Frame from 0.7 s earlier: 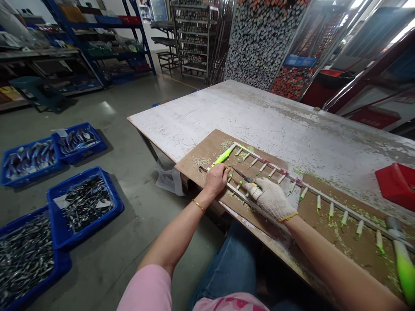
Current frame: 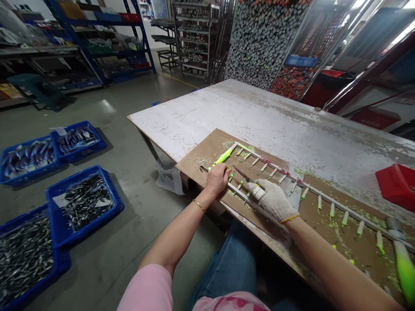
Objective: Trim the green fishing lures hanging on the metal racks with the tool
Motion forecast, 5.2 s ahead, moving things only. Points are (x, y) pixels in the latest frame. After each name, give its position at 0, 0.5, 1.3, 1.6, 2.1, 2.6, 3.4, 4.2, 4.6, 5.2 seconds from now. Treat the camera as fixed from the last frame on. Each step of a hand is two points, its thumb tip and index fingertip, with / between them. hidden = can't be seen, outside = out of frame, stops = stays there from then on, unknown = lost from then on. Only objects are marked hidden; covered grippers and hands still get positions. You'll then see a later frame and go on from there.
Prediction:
yellow and black pliers: (248, 180) (248, 179) (317, 168) (344, 166) stops
left hand: (229, 169)/(228, 173) (229, 171)/(228, 174) (227, 167)/(226, 167) (228, 165)/(225, 166) (268, 178)/(263, 175) (365, 269)/(350, 262) (390, 284)/(386, 283) (393, 295)/(390, 295) (392, 295)/(389, 296) (396, 298)/(388, 296)
right hand: (249, 184)/(256, 194) (250, 183)/(256, 192) (318, 175)/(327, 181) (366, 186)/(375, 182) outside unknown

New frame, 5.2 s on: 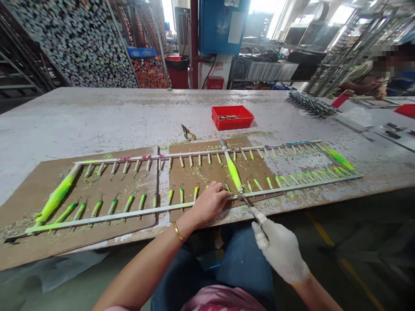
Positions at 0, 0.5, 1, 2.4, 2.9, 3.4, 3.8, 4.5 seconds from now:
small metal hammer: (252, 212) (261, 210) (266, 207) (265, 209) (246, 208) (242, 206) (251, 213) (251, 213)
right hand: (261, 226)/(256, 212) (261, 224)/(256, 210) (261, 223)/(258, 208) (261, 223)/(260, 209) (252, 222)/(246, 209) (266, 206)/(265, 196) (255, 221)/(250, 207) (257, 222)/(252, 209)

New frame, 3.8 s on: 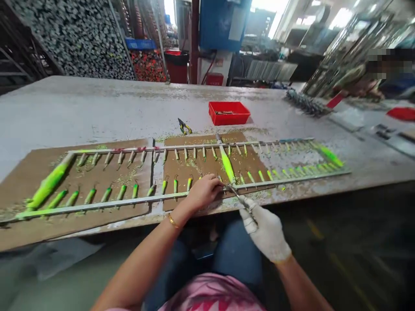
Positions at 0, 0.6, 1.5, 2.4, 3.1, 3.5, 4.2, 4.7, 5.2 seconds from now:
small metal hammer: (243, 203) (242, 202) (243, 204) (245, 203) (254, 196) (241, 201) (256, 197) (251, 201) (245, 202)

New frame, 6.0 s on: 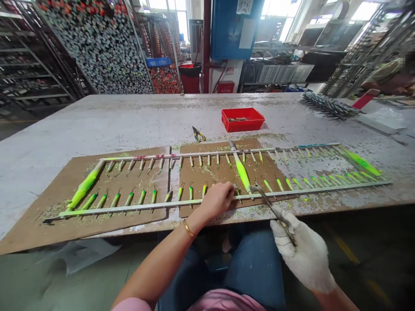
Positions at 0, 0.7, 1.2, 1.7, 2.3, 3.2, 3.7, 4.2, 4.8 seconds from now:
small metal hammer: (272, 209) (261, 218) (257, 213) (263, 209) (273, 209) (270, 202) (246, 218) (255, 214) (267, 210)
left hand: (232, 195)/(234, 195) (221, 192)/(219, 192) (222, 198)/(225, 198) (222, 198)/(223, 195) (222, 198)/(223, 195) (222, 198)/(224, 195) (222, 199)/(225, 200) stops
right hand: (272, 223)/(271, 208) (264, 231)/(262, 218) (261, 229)/(259, 214) (255, 228)/(253, 211) (255, 228)/(253, 209) (256, 221)/(255, 202) (254, 226)/(249, 210) unknown

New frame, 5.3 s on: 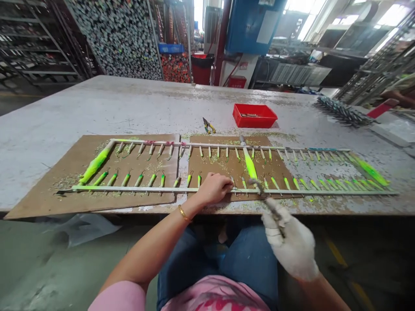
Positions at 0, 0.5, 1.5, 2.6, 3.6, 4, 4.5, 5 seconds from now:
small metal hammer: (268, 202) (252, 207) (265, 205) (253, 206) (267, 202) (268, 199) (251, 209) (268, 201)

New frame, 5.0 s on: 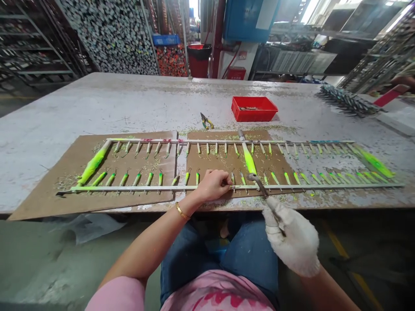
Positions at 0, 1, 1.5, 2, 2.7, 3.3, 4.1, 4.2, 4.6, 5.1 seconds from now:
small metal hammer: (267, 199) (253, 205) (269, 200) (263, 204) (265, 200) (266, 200) (266, 200) (255, 203) (263, 204) (255, 205)

